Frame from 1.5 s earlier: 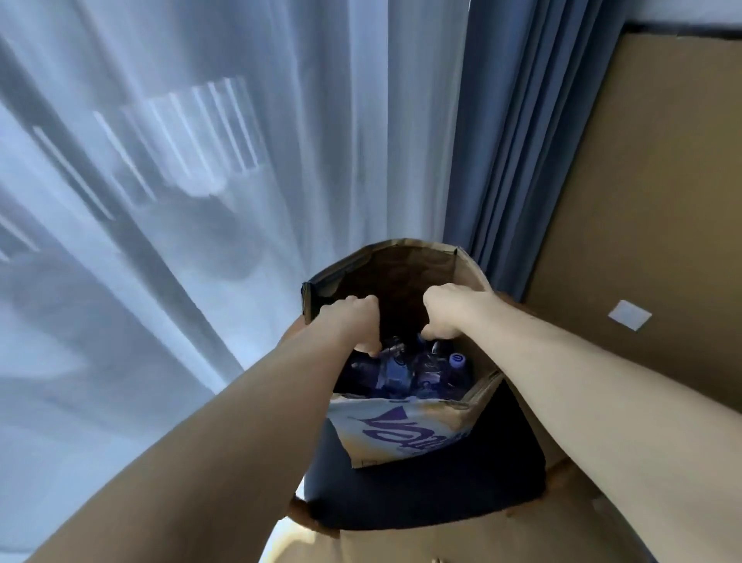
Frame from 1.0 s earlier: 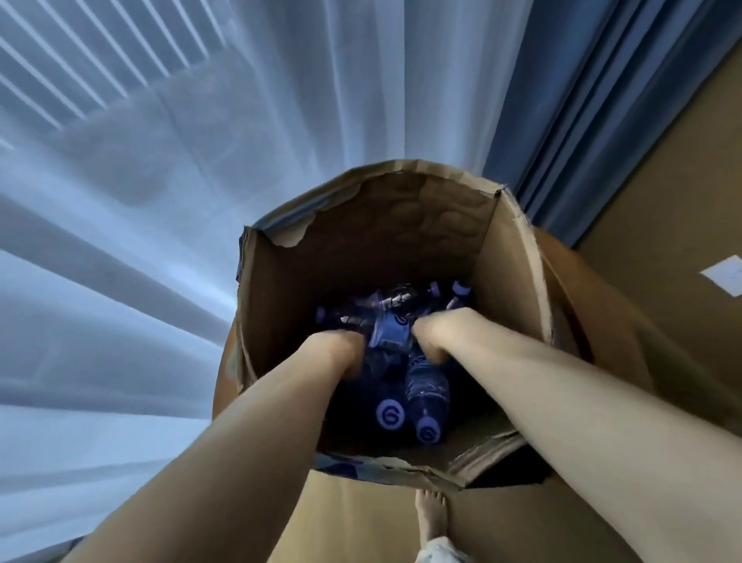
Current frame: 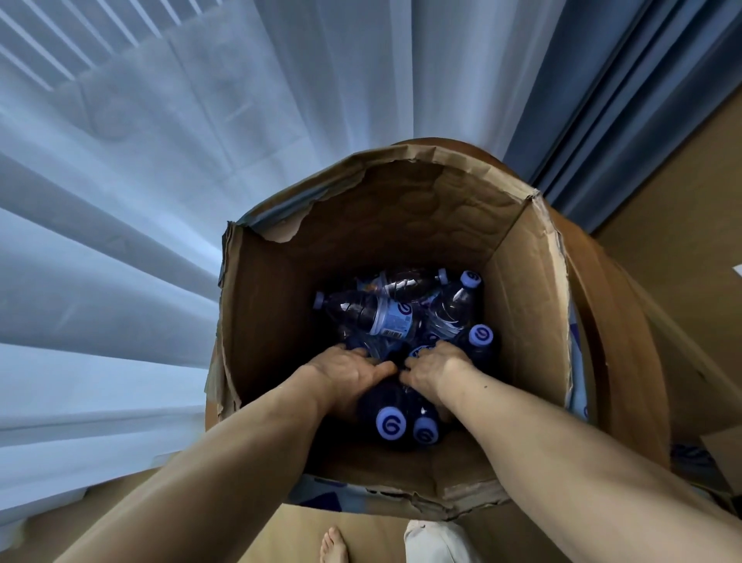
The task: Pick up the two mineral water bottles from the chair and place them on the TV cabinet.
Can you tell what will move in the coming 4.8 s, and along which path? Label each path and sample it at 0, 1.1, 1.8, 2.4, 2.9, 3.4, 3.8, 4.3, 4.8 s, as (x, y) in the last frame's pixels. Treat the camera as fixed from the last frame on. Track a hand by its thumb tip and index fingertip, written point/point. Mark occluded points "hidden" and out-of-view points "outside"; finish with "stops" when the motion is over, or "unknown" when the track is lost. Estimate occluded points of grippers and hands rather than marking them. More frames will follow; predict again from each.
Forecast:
clear water bottle with purple cap: (383, 399) (356, 342) (46, 238) hidden hidden hidden hidden hidden hidden
clear water bottle with purple cap: (423, 400) (408, 348) hidden hidden hidden hidden hidden hidden hidden
left hand: (375, 412)/(395, 364) (377, 348)/(356, 303) (92, 254)/(17, 133) unknown
right hand: (430, 402)/(397, 371) (394, 353)/(391, 317) (133, 271)/(212, 155) unknown

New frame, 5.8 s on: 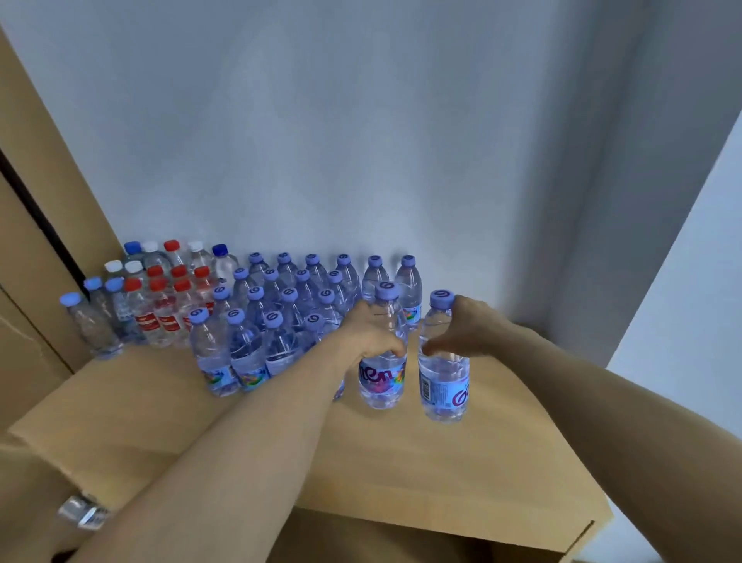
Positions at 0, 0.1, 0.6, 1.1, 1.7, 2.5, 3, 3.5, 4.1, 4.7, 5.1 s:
clear water bottle with purple cap: (383, 351) (383, 339) (387, 318) (383, 315) (383, 314) (378, 313) (375, 307) (373, 308) (375, 314) (375, 314) hidden
clear water bottle with purple cap: (443, 360) (436, 345) (422, 320) (417, 314) (416, 312) (412, 309) (407, 305) (404, 305) (406, 306) (406, 306) hidden
left hand: (408, 349)/(380, 311) (405, 339)/(382, 306) (407, 325)/(384, 303) (391, 304)/(374, 281) (391, 310)/(378, 296) (381, 311)/(374, 293) (379, 304)/(370, 281) (375, 304)/(374, 285) (385, 297)/(383, 270) (493, 206)/(498, 181) (697, 140)/(716, 98)
right hand: (419, 348)/(433, 324) (414, 337)/(427, 314) (409, 318)/(427, 297) (422, 321)/(418, 292) (407, 309)/(420, 292) (413, 304)/(413, 291) (404, 300)/(405, 284) (404, 299)/(403, 280) (413, 296)/(406, 270) (543, 199)/(548, 183) outside

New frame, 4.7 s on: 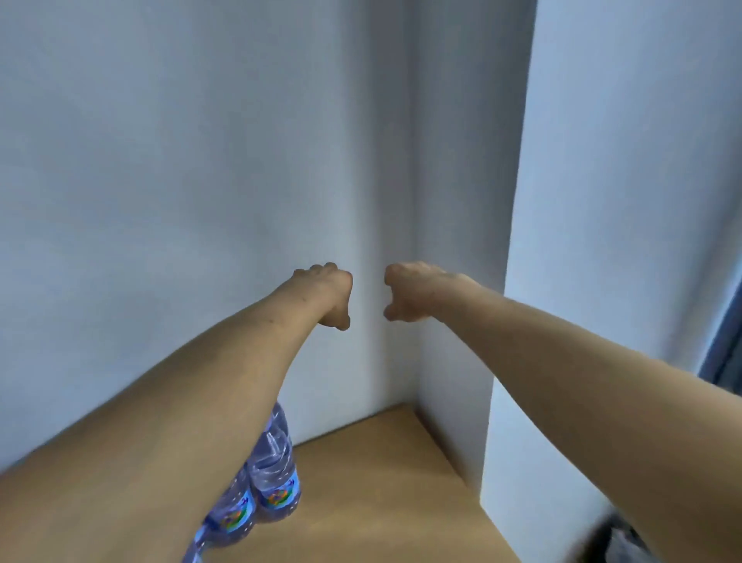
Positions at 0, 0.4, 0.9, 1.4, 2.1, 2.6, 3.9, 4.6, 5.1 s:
left hand: (343, 316)/(339, 285) (512, 253)/(506, 212) unknown
right hand: (390, 303)/(388, 282) (634, 266)/(651, 255) unknown

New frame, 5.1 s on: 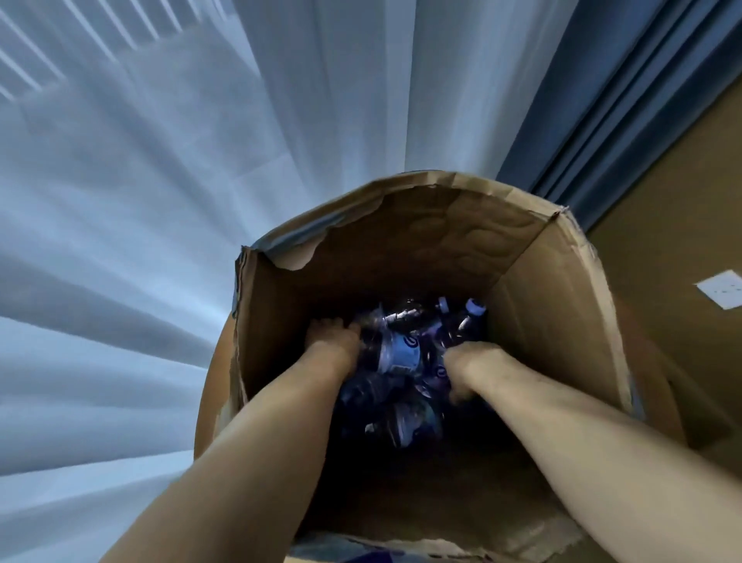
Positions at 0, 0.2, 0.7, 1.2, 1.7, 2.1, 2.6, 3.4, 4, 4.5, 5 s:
clear water bottle with purple cap: (391, 351) (392, 352) (401, 353) (445, 325) (432, 316) (368, 323) hidden hidden hidden hidden hidden
clear water bottle with purple cap: (480, 422) (473, 411) (459, 391) (450, 393) (451, 396) (455, 379) hidden hidden hidden hidden hidden
left hand: (350, 362)/(352, 317) (349, 365)/(354, 316) (364, 365)/(370, 324) (439, 362)/(432, 299) (443, 343)/(419, 296) (392, 329)/(359, 272) unknown
right hand: (455, 393)/(456, 375) (476, 398)/(478, 391) (470, 382)/(467, 366) (458, 388)/(455, 387) (467, 375)/(461, 371) (451, 370)/(461, 344) unknown

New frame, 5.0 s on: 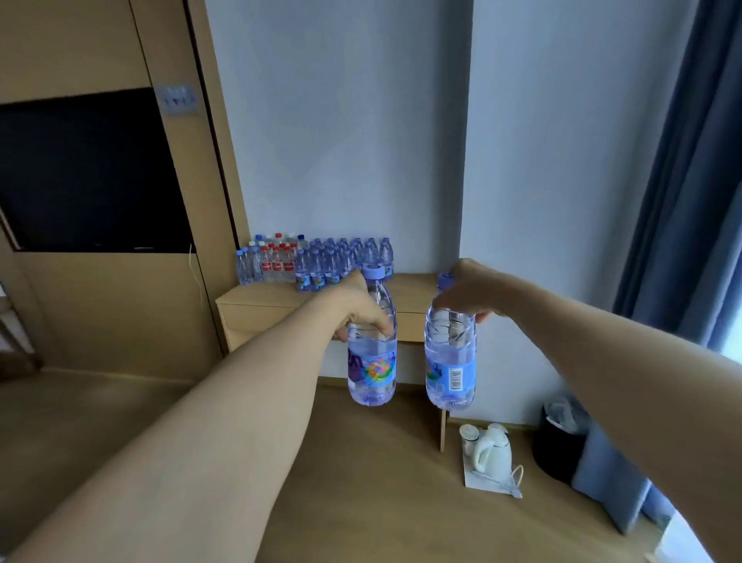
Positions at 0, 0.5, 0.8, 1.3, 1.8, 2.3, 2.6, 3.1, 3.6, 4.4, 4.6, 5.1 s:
clear water bottle with purple cap: (371, 340) (341, 273) (355, 260) (369, 252) (365, 254) (368, 262) (368, 261) (365, 260) (365, 260) (366, 261) (366, 261) hidden
clear water bottle with purple cap: (450, 345) (386, 274) (391, 261) (398, 251) (383, 257) (381, 262) (381, 258) (381, 260) (379, 260) (379, 260) (379, 260) hidden
left hand: (391, 335)/(372, 298) (354, 270)/(342, 249) (365, 257)/(353, 241) (376, 252)/(366, 240) (372, 256)/(367, 244) (373, 264)/(368, 255) (373, 259)/(368, 252) (363, 257)/(365, 255) (364, 259)/(366, 253) (369, 258)/(368, 250) (377, 240)/(377, 235) (428, 185)/(430, 181)
right hand: (432, 308)/(440, 296) (381, 252)/(389, 246) (386, 243)/(392, 239) (393, 240)/(398, 236) (381, 250)/(386, 246) (379, 256)/(384, 253) (376, 252)/(384, 250) (380, 255)/(382, 253) (378, 253)/(380, 250) (379, 254)/(380, 248) (386, 241)/(388, 236) (437, 189)/(444, 182)

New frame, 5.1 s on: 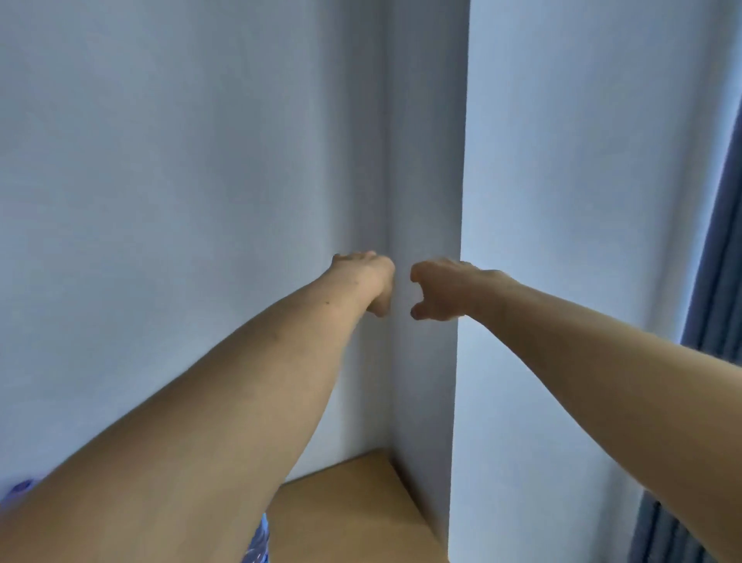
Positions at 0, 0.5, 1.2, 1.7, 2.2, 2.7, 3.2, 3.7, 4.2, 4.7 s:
left hand: (381, 300)/(379, 283) (539, 277)/(536, 242) unknown
right hand: (414, 310)/(416, 285) (580, 292)/(602, 255) unknown

